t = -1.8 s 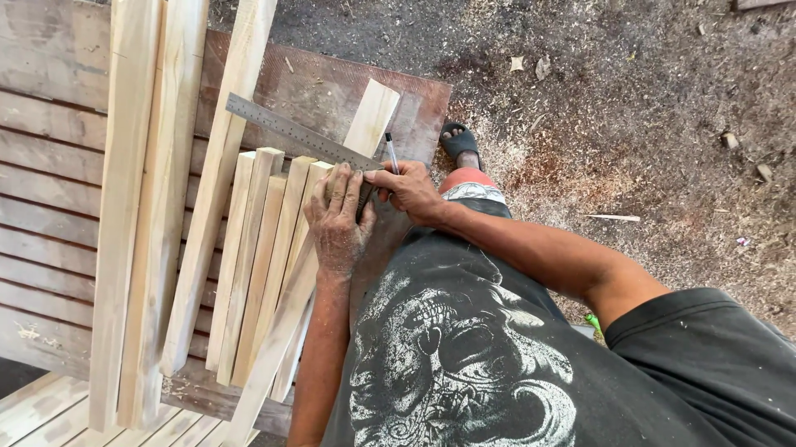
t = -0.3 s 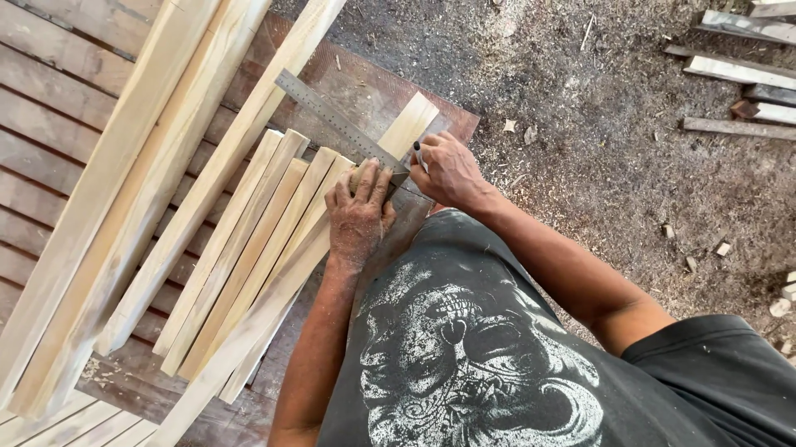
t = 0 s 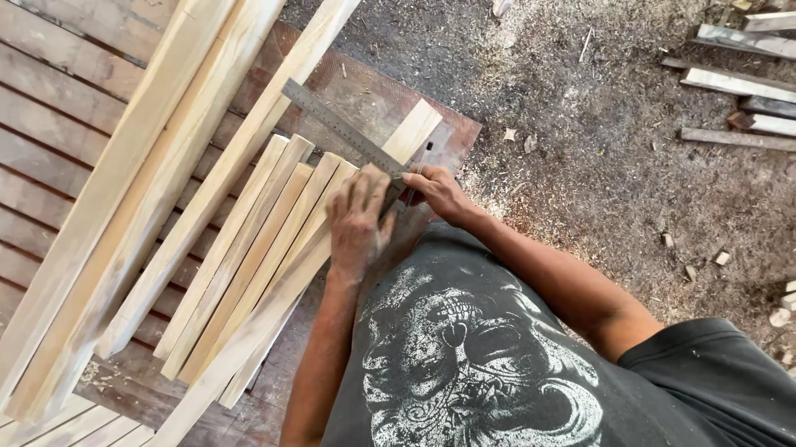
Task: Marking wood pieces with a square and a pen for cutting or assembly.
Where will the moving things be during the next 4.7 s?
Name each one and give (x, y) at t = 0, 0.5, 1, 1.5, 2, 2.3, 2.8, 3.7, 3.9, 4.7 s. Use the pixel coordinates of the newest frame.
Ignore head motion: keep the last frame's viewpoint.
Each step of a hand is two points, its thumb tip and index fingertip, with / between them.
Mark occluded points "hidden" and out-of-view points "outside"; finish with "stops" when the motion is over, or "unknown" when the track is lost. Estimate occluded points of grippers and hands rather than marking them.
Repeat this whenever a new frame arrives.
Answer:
metal try square: (358, 140) (549, 45) (541, 89) (382, 228) (333, 209) (346, 198) (346, 188) (347, 187) (350, 189) (357, 207)
pen with black cap: (423, 154) (599, 61) (593, 96) (398, 221) (410, 188) (420, 139) (384, 179) (395, 183) (398, 186) hidden
long pale wood plank with knots: (289, 286) (268, 301) (250, 295) (253, 304) (253, 304) (251, 300) (255, 291) (257, 295) (260, 296) (241, 339)
left hand: (389, 218)/(378, 179) (279, 297)/(253, 290) (261, 282)/(241, 281) (376, 250)/(351, 218) (309, 220)/(288, 193) (325, 209)/(306, 192) (324, 199)/(309, 187) (326, 197)/(309, 185) (327, 198)/(309, 186) (321, 218)/(304, 205)
right hand: (410, 174)/(407, 187) (570, 69)/(552, 74) (569, 104)/(563, 91) (394, 222)/(388, 209) (393, 199)/(402, 196) (403, 141)/(399, 152) (364, 179)/(356, 167) (370, 180)/(363, 174) (370, 181)/(364, 176) (411, 166)/(416, 187)

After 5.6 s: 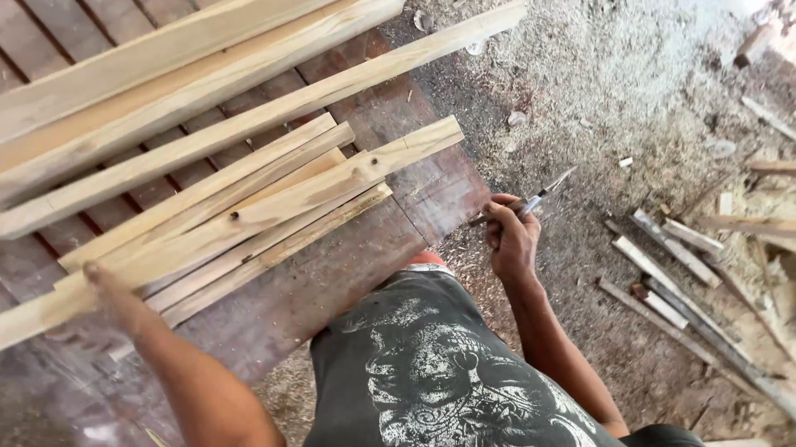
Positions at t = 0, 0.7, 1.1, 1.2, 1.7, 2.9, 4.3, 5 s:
metal try square: (516, 207) (536, 154) (561, 141) (568, 140) (471, 159) (429, 134) (422, 116) (413, 123)
pen with black cap: (532, 202) (549, 177) (570, 183) (573, 197) (500, 212) (452, 186) (465, 174) (463, 179)
long pale wood plank with knots: (205, 238) (134, 176) (34, 90) outside (305, 204) (367, 202) (320, 205) (275, 220)
right hand: (495, 209)/(494, 202) (516, 188)/(509, 166) (530, 186)/(536, 168) (550, 187)/(551, 173) (473, 208)/(468, 199) (427, 183)/(418, 187) (448, 164)/(448, 154) (448, 171)/(445, 168)

